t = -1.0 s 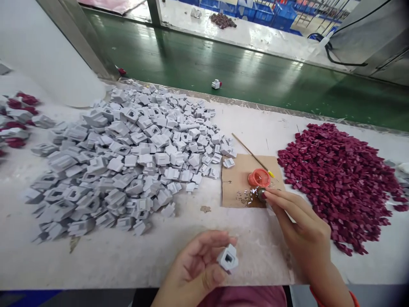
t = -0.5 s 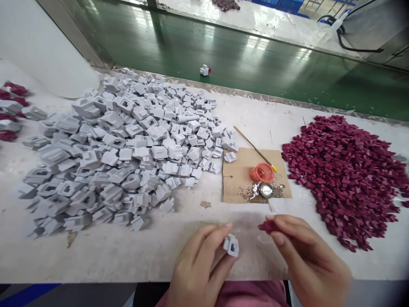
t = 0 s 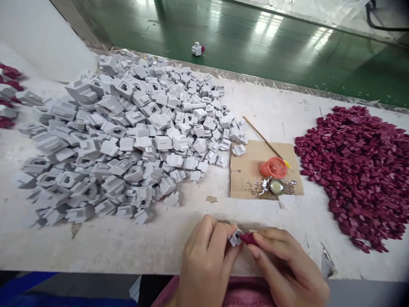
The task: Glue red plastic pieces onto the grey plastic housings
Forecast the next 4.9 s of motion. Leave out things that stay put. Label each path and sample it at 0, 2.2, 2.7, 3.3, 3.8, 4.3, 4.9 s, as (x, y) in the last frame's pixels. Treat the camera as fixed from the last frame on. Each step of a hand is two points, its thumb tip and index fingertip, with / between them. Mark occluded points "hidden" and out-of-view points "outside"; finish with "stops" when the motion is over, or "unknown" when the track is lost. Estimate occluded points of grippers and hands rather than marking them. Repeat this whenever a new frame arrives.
grey plastic housing: (235, 239) (285, 39) stops
red plastic piece: (248, 239) hidden hidden (236, 45) stops
grey plastic housing: hidden (189, 201) (209, 220) (240, 248) (248, 264) (238, 239) (233, 237)
red plastic piece: hidden hidden (284, 185) (289, 189) (294, 191) (288, 222) (245, 238)
left hand: (233, 237)/(234, 234) (182, 225)/(197, 215) unknown

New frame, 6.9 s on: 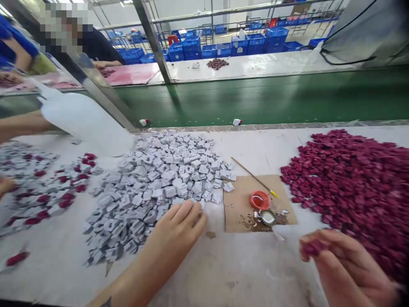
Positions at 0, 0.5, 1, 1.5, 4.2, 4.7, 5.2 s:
grey plastic housing: hidden (222, 270) (225, 267) (227, 264) (211, 121) stops
red plastic piece: (313, 248) (291, 231) (267, 218) (264, 244) (215, 122) stops
grey plastic housing: hidden hidden hidden hidden (219, 253) (222, 277) (227, 283)
red plastic piece: hidden hidden hidden hidden (319, 244) (275, 221) (267, 216)
left hand: (186, 221)/(199, 222) (209, 271)/(226, 262) (227, 284)/(228, 272) (229, 271)/(233, 258) (213, 258)/(210, 245) (218, 288)/(224, 259) (232, 295)/(221, 277)
right hand: (317, 254)/(314, 241) (299, 239)/(294, 224) (273, 226)/(266, 219) (276, 257)/(270, 243) (323, 255)/(326, 237) (283, 230)/(275, 220) (275, 225)/(266, 220)

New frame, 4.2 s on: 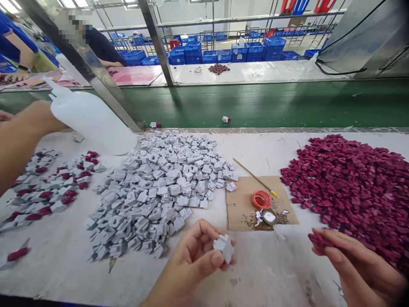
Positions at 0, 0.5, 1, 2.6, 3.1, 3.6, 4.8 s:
grey plastic housing: (224, 248) (236, 272) (242, 283) (236, 123) (169, 124) stops
red plastic piece: (318, 240) (284, 217) (278, 213) (242, 121) (172, 125) stops
red plastic piece: hidden hidden hidden hidden hidden (306, 255) (298, 227)
left hand: (220, 250)/(216, 240) (224, 280)/(228, 254) (236, 289)/(225, 272) (258, 121)/(257, 117) (246, 137)/(244, 134) (195, 208)/(208, 211) unknown
right hand: (322, 250)/(324, 234) (284, 226)/(277, 217) (276, 222)/(268, 217) (342, 264)/(338, 250) unknown

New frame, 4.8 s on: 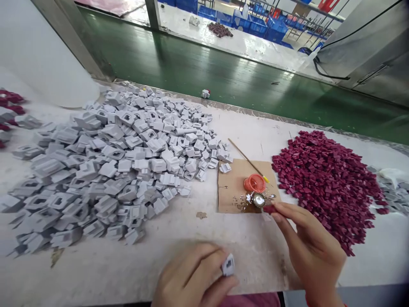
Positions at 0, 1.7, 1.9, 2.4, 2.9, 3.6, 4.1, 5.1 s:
red plastic piece: (270, 208) hidden (234, 99) stops
grey plastic housing: hidden hidden hidden hidden (225, 269) (224, 246) (223, 245) (228, 130)
red plastic piece: hidden hidden hidden (302, 230) (265, 200) (236, 252) (228, 246) (260, 99)

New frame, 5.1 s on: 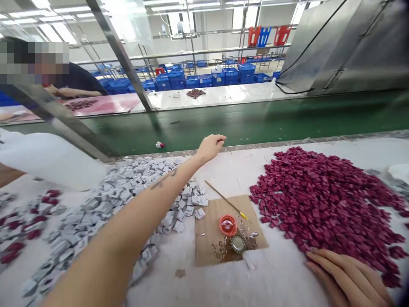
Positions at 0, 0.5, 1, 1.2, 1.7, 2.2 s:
grey plastic housing: (200, 174) (200, 145) stops
red plastic piece: (223, 140) (204, 146) stops
grey plastic housing: hidden hidden hidden (189, 288) outside outside
red plastic piece: hidden hidden hidden (280, 289) (244, 247) (232, 241)
left hand: (226, 142)/(227, 139) (200, 194)/(198, 189) (178, 237)/(182, 235) (184, 293)/(192, 272) outside/(192, 306) outside

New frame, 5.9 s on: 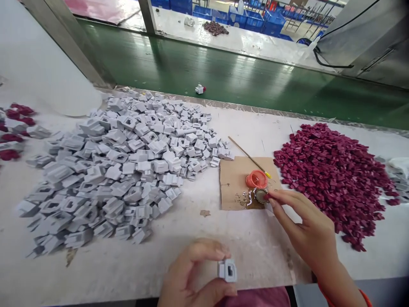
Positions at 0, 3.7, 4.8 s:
red plastic piece: (268, 196) (225, 80) (225, 80)
grey plastic housing: hidden (218, 250) (223, 261)
red plastic piece: hidden (296, 229) (269, 197)
right hand: (274, 203)/(269, 196) (303, 237)/(297, 224) (276, 205)/(270, 197)

